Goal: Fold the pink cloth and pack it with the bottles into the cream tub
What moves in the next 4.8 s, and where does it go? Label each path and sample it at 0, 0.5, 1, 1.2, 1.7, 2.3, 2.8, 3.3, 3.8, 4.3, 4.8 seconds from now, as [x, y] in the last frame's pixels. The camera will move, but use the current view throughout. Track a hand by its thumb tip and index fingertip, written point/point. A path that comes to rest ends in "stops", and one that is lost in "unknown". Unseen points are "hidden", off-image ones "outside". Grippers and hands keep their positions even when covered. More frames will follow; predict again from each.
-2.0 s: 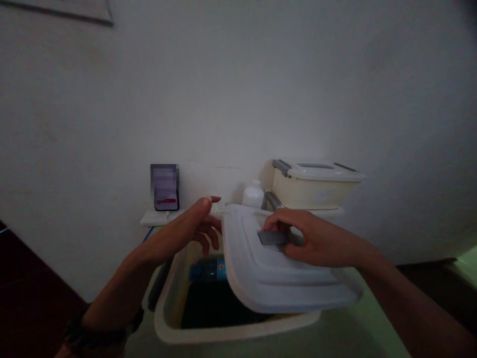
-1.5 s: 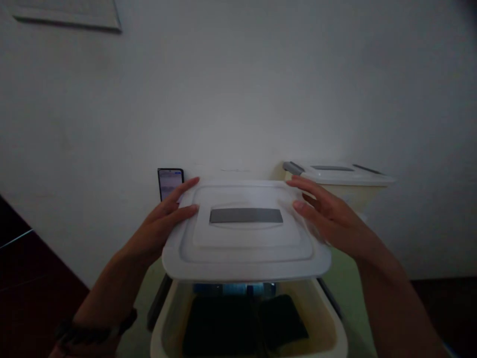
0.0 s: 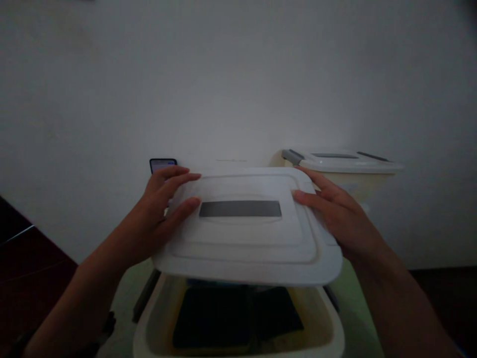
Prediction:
white tub lid with grey handle: [242, 221] [250, 255] [255, 278] [243, 276] [236, 283] [236, 282] [240, 284] [242, 271] [245, 270] [246, 268] [254, 265]
cream tub holding blue bottle and sponges: [238, 316] [238, 316] [238, 316] hidden hidden hidden hidden [250, 353] [251, 353] [250, 346] [256, 337]
left hand: [197, 204]/[200, 181] [193, 218]/[203, 214] [208, 223]/[216, 225] [213, 220]/[216, 219] [215, 221]/[216, 221] [215, 223]/[215, 220] [223, 282]/[233, 242] [189, 265]/[205, 235] [150, 246]/[177, 224] [154, 229]/[185, 221] [186, 204]/[191, 234]
right hand: [295, 192]/[288, 170] [290, 204]/[278, 194] [299, 228]/[289, 215] [301, 230]/[288, 217] [290, 238]/[284, 226] [286, 238]/[274, 221] [285, 257]/[267, 231] [290, 239]/[279, 218] [304, 237]/[289, 229] [301, 241]/[286, 224] [308, 240]/[291, 222]

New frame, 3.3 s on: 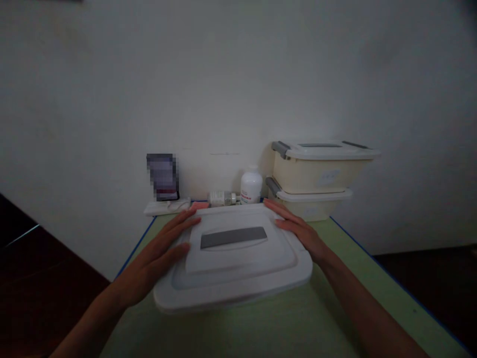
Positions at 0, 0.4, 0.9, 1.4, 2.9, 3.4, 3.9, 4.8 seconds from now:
white tub lid with grey handle: [234, 251] [236, 249] [238, 249] [245, 245] [247, 249] [248, 249] [242, 251] [240, 254]
cream tub holding blue bottle and sponges: [237, 305] [238, 306] [238, 304] [243, 295] hidden hidden hidden hidden
left hand: [187, 246]/[200, 222] [151, 232]/[174, 214] [153, 218]/[182, 210] [181, 194]/[187, 220] [177, 195]/[197, 229] [190, 190]/[197, 226] [214, 212]/[224, 211] [218, 224]/[228, 217]
right hand: [276, 222]/[268, 205] [289, 220]/[277, 214] [287, 224]/[275, 211] [294, 223]/[280, 209] unknown

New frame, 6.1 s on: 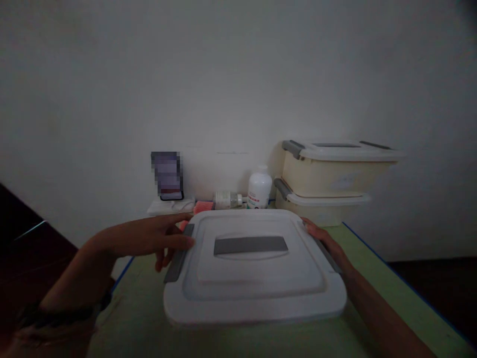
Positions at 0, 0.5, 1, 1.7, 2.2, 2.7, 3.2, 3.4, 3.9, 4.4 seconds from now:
white tub lid with grey handle: [252, 259] [252, 258] [255, 258] [248, 253] [241, 253] [239, 253] [241, 254] [244, 255] [253, 253] [244, 256]
left hand: [193, 243]/[205, 220] [175, 243]/[204, 217] [180, 245]/[204, 219] [221, 235]/[227, 204] [232, 255]/[247, 231] unknown

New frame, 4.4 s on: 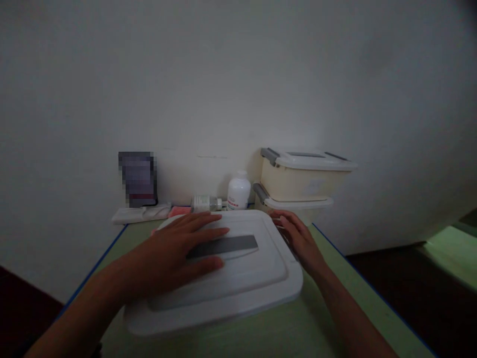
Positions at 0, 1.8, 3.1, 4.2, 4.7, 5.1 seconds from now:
white tub lid with grey handle: [222, 263] [292, 249] [304, 243] [304, 243] [320, 271] [314, 271]
cream tub holding blue bottle and sponges: hidden [308, 314] [335, 286] [335, 286] [341, 290] [329, 287]
cream lidded box with grey latches: [306, 175] [306, 175] [310, 171] [391, 139] [405, 151] [386, 155]
cream lidded box with grey latches: [295, 209] [295, 209] [295, 203] [346, 232] [352, 241] [342, 240]
left hand: [214, 261]/[228, 232] [241, 225]/[244, 213] [276, 186]/[268, 180] unknown
right hand: [281, 219]/[272, 218] [346, 235]/[330, 227] [333, 188]/[317, 186] [445, 179]/[392, 180] outside/[401, 195] [421, 229]/[363, 222]

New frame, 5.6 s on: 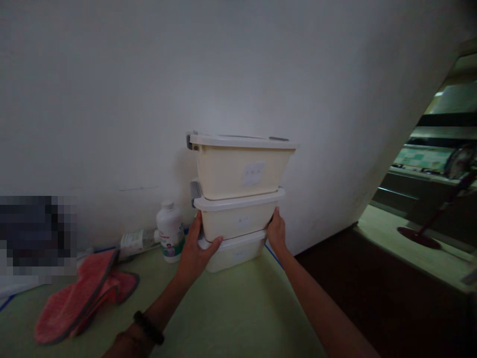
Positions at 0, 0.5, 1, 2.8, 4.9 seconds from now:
white tub lid with grey handle: [237, 240] [233, 227] stops
cream tub holding blue bottle and sponges: [237, 254] [233, 237] stops
cream lidded box with grey latches: [242, 165] [236, 160] [238, 160] [237, 159] [117, 316]
cream lidded box with grey latches: [238, 216] [234, 204] [235, 204] [235, 199] [235, 199]
left hand: [219, 237]/[199, 211] [215, 222]/[202, 205] [205, 222]/[203, 208] [216, 156]/[209, 146] unknown
right hand: [276, 208]/[262, 214] [265, 198]/[255, 203] [265, 201]/[256, 202] [265, 155]/[260, 158] [212, 246]/[191, 253]

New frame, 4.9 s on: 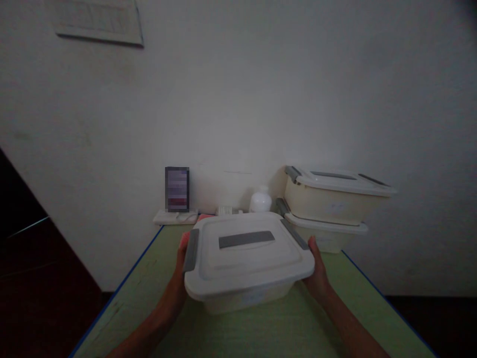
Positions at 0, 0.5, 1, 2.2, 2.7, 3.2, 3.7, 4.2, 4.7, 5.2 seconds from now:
cream lidded box with grey latches: [248, 261] [252, 268] [246, 274] [241, 260] [241, 258] [234, 263] [226, 262] [229, 264] [223, 263] [222, 265]
right hand: [311, 236]/[283, 236] [307, 247]/[290, 241] [303, 248]/[286, 244] [275, 230]/[278, 241] [271, 234]/[268, 230] [235, 250]/[237, 228] [236, 243]/[236, 223] [276, 237]/[274, 240] [279, 239]/[266, 234] [270, 234]/[267, 240]

